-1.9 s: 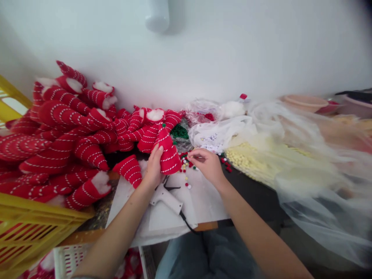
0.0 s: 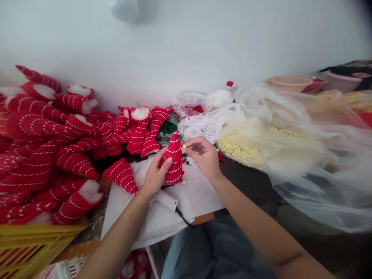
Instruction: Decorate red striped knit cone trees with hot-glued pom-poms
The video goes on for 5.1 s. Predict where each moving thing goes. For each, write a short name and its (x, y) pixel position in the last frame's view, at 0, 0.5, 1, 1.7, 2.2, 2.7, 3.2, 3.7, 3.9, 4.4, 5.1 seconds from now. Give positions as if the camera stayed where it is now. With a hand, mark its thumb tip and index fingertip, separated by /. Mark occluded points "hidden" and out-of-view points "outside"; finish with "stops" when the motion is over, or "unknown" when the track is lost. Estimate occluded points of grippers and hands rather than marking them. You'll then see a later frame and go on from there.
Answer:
red striped knit cone tree: (173, 160) (174, 161) (175, 161) (167, 156) (162, 153) (157, 151) (152, 148) (158, 150) (161, 151) (165, 153) (164, 152)
yellow pom-pom: (184, 146) (182, 148) hidden hidden (166, 137) (160, 135) (152, 132) (160, 135) (166, 137) hidden hidden
yellow pom-pom: hidden hidden hidden (184, 145) (169, 182) (170, 178) (170, 173) (171, 170) (170, 162) (168, 163) (167, 163)
right hand: (182, 148)/(185, 147) (182, 149)/(183, 150) (181, 148)/(180, 153) (182, 146)/(180, 142) (175, 159)/(166, 160) (178, 183)/(173, 185) (180, 185)/(179, 178) (173, 170)/(173, 170) (171, 162)/(172, 164) stops

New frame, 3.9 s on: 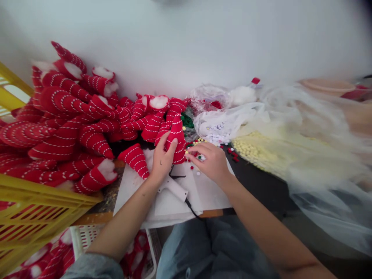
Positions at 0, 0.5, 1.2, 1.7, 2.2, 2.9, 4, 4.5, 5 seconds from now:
yellow pom-pom: (184, 128) hidden hidden hidden (170, 121) (165, 120) hidden hidden hidden
yellow pom-pom: (187, 153) (184, 153) (184, 152) (183, 152) (171, 145) (166, 145) hidden hidden hidden
white pom-pom: (198, 173) (198, 173) (198, 173) (198, 173) (198, 173) hidden (189, 151) (189, 151) hidden
left hand: (175, 139)/(173, 132) (180, 141)/(178, 133) (179, 140)/(177, 134) (181, 141)/(180, 134) (163, 132)/(167, 129) (162, 132)/(170, 134) unknown
right hand: (186, 153)/(187, 154) (184, 153)/(187, 155) (187, 151)/(186, 153) (187, 151)/(185, 154) (192, 154)/(191, 156) (195, 172)/(192, 173) (191, 151)/(189, 153) (191, 151)/(188, 152) (199, 144)/(195, 145)

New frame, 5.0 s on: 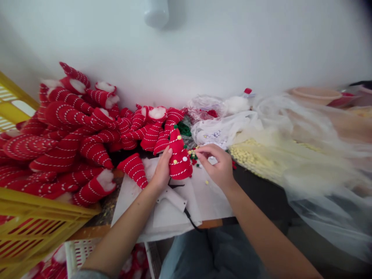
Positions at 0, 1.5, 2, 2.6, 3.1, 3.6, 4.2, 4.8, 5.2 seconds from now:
red striped knit cone tree: (134, 169) (134, 169) (134, 169) (134, 169) (138, 176) (138, 177) (163, 194) (164, 205) (176, 202)
white hot glue gun: (171, 196) (171, 196) (171, 196) (171, 196) (162, 193) (219, 181) (250, 211) (239, 228) (230, 211)
right hand: (196, 153)/(192, 154) (199, 156)/(194, 150) (200, 157)/(197, 149) (197, 158)/(193, 163) (161, 207)/(169, 189) (212, 197)/(205, 187) (223, 232)/(224, 219) (202, 248)/(206, 237) (201, 227)/(207, 212)

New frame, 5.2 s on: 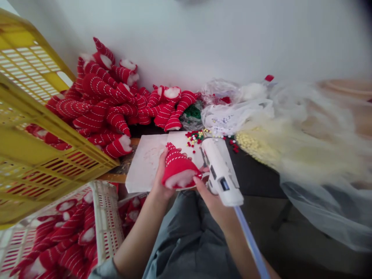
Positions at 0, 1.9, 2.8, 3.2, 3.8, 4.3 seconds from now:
red striped knit cone tree: (178, 167) (186, 167) (183, 167) (184, 167) (188, 171) (189, 171)
white hot glue gun: (220, 170) hidden (227, 218) (227, 218) (230, 209) (230, 209)
left hand: (171, 144)/(184, 144) (180, 156)/(189, 155) (176, 156)/(183, 153) (176, 155)/(184, 154) (181, 160)/(187, 158) (182, 160)/(188, 158)

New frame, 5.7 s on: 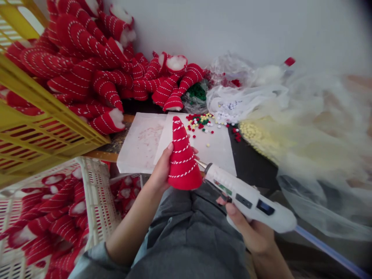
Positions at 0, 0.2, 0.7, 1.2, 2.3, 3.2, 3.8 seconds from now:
red striped knit cone tree: (183, 158) (183, 159) (183, 159) (188, 161) (188, 157) (189, 161) (190, 162)
white hot glue gun: (244, 198) (242, 197) (240, 196) (241, 190) (233, 191) (237, 182) (243, 175)
left hand: (174, 140)/(186, 137) (174, 141)/(188, 137) (175, 142)/(190, 135) (180, 144)/(192, 143) (183, 144)/(188, 141) (184, 146)/(189, 142) (184, 148)/(190, 144)
right hand: (225, 202)/(220, 201) (223, 200)/(218, 201) (221, 202)/(218, 203) (221, 196)/(218, 197) (217, 193)/(218, 203) (219, 186)/(219, 191) (222, 179)/(219, 178)

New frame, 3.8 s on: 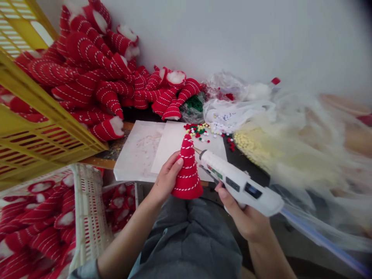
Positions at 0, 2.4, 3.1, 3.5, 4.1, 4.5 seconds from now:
red striped knit cone tree: (188, 170) (182, 113) (188, 120) (189, 121) (192, 123) (192, 123)
white hot glue gun: (237, 184) (149, 135) stops
left hand: (182, 157)/(188, 152) (177, 98)/(187, 100) (186, 108)/(189, 109) (188, 109)/(189, 110) (192, 111)/(194, 112) (192, 111)/(194, 113)
right hand: (218, 188)/(215, 187) (189, 125)/(185, 126) (202, 125)/(201, 120) (204, 113)/(201, 112) (201, 116)/(194, 115) (202, 116)/(195, 115)

